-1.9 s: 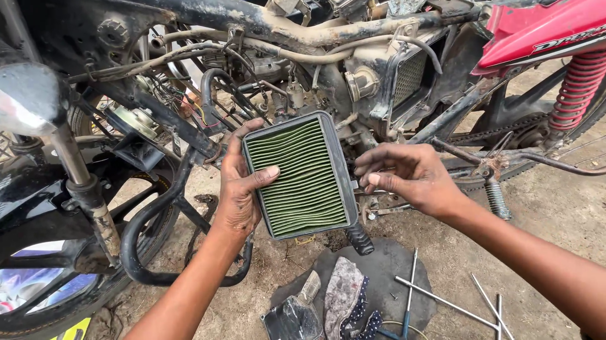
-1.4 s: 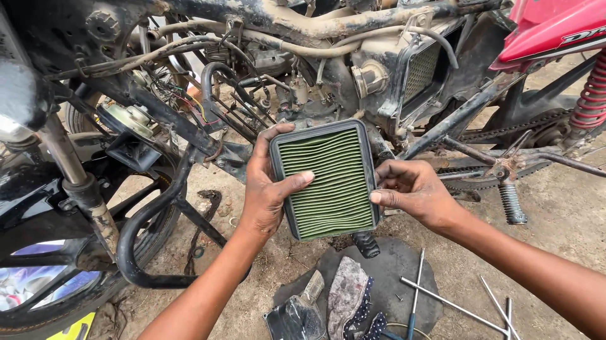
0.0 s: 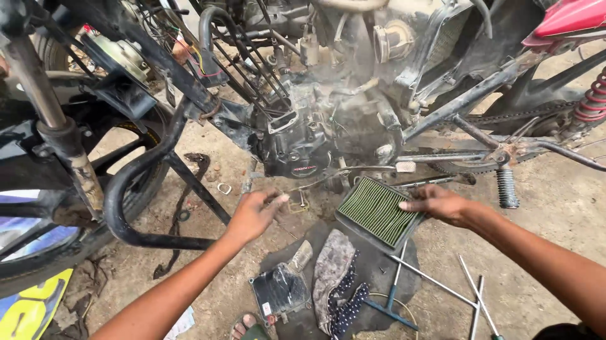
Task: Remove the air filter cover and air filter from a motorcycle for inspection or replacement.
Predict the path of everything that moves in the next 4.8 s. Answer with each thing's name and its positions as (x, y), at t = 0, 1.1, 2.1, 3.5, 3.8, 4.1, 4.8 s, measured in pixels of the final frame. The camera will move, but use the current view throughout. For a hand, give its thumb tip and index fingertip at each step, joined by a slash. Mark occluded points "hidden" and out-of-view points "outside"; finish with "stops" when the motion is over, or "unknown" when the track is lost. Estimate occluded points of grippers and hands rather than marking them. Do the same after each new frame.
green pleated air filter with dark rectangular frame: (380, 212) (375, 210) (384, 187) (340, 209) (340, 214) (352, 211) (410, 178)
left hand: (287, 202)/(281, 202) (294, 203)/(287, 202) (304, 209)/(296, 200) (330, 214)/(310, 199) (329, 236)/(310, 206) (340, 225)/(325, 196) (295, 184)/(287, 176)
right hand: (405, 206)/(406, 198) (398, 197)/(406, 194) (405, 186)/(402, 191) (376, 225)/(367, 218) (364, 214)/(377, 204) (373, 204)/(378, 206) (413, 186)/(401, 185)

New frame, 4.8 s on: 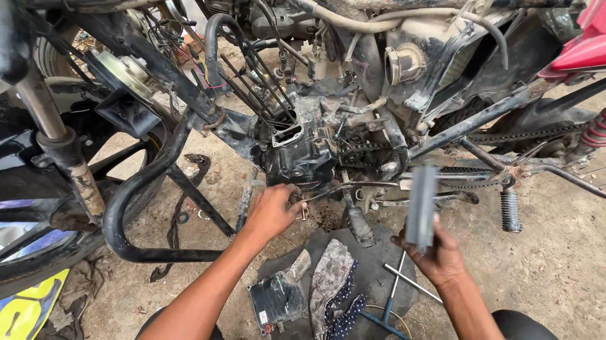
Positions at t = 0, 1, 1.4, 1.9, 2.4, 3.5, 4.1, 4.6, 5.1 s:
green pleated air filter with dark rectangular frame: (422, 208) (375, 216) (375, 207) (416, 206) (409, 203) (361, 211) (371, 215) (365, 223) (378, 222)
left hand: (303, 208)/(295, 197) (302, 205)/(302, 207) (298, 204)/(298, 205) (297, 203)/(300, 206) (295, 201)/(295, 200) (337, 212)/(317, 193) (344, 208)/(329, 195) (340, 205)/(334, 188) (353, 211)/(337, 185)
right hand: (426, 218)/(412, 212) (407, 221)/(397, 223) (405, 223)/(401, 225) (427, 232)/(410, 222) (412, 232)/(392, 224) (375, 237)/(379, 223) (386, 236)/(394, 213) (380, 254)/(393, 219) (392, 250)/(402, 213)

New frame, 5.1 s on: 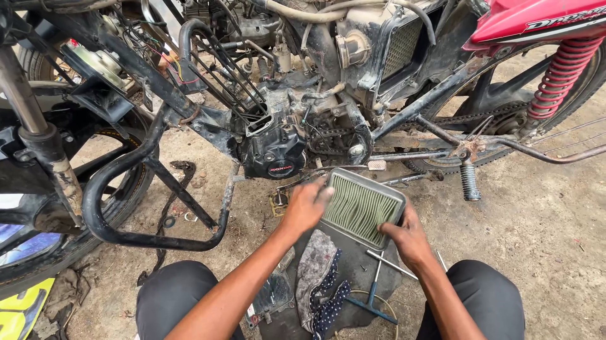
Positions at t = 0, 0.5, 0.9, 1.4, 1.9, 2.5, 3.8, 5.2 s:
left hand: (338, 200)/(322, 178) (355, 217)/(321, 173) (345, 200)/(325, 177) (343, 193)/(321, 172) (333, 192)/(322, 180) (354, 220)/(330, 169) (342, 210)/(334, 173) (350, 212)/(331, 177)
right hand: (376, 231)/(383, 197) (370, 233)/(376, 195) (372, 234)/(378, 195) (373, 237)/(378, 197) (374, 238)/(375, 204) (385, 234)/(388, 203) (388, 234)/(393, 203) (400, 208)/(393, 205)

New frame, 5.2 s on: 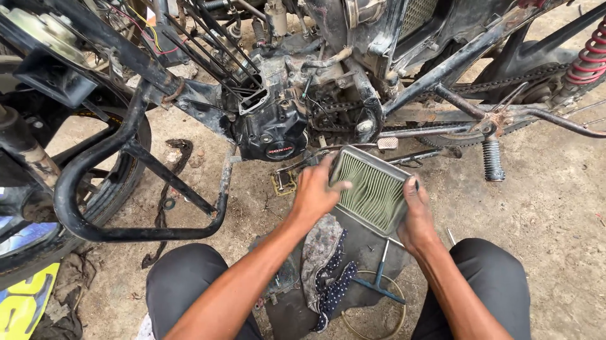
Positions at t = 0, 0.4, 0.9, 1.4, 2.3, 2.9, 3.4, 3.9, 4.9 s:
green pleated air filter with dark rectangular frame: (371, 191) (370, 191) (368, 189) (363, 182) (362, 180) (353, 170) (347, 156) stops
left hand: (354, 186)/(334, 149) (348, 178)/(339, 153) (335, 160)/(371, 173) (344, 164)/(356, 154) (334, 162)/(356, 153) (350, 167)/(342, 140) (349, 157)/(340, 137) (350, 161)/(339, 130) (329, 150)/(333, 134)
right hand: (409, 182)/(400, 177) (412, 181)/(402, 178) (400, 162)/(393, 168) (373, 184)/(396, 164) (388, 171)/(391, 162) (375, 186)/(383, 161) (353, 210)/(355, 171) (357, 209)/(358, 170) (367, 206)/(353, 170)

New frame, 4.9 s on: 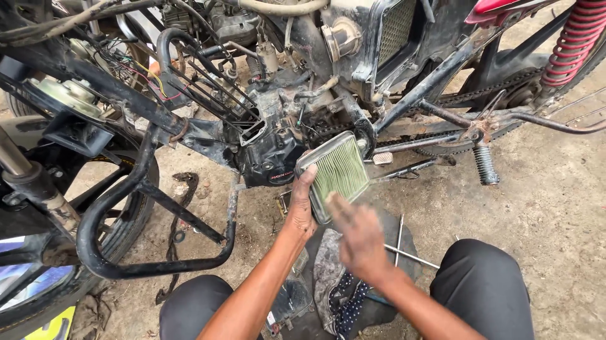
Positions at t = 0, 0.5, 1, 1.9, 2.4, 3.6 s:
green pleated air filter with dark rectangular frame: (335, 176) (338, 180) (340, 182) (352, 178) (397, 165) (354, 172)
left hand: (315, 171)/(321, 154) (324, 170)/(324, 154) (322, 173)/(325, 157) (298, 154)/(319, 156) (271, 154)/(284, 157) (277, 149)/(280, 136)
right hand: (361, 221)/(342, 187) (360, 211)/(346, 180) (367, 205)/(347, 180) (382, 182)/(384, 170) (396, 187)/(391, 182) (389, 188)/(385, 174)

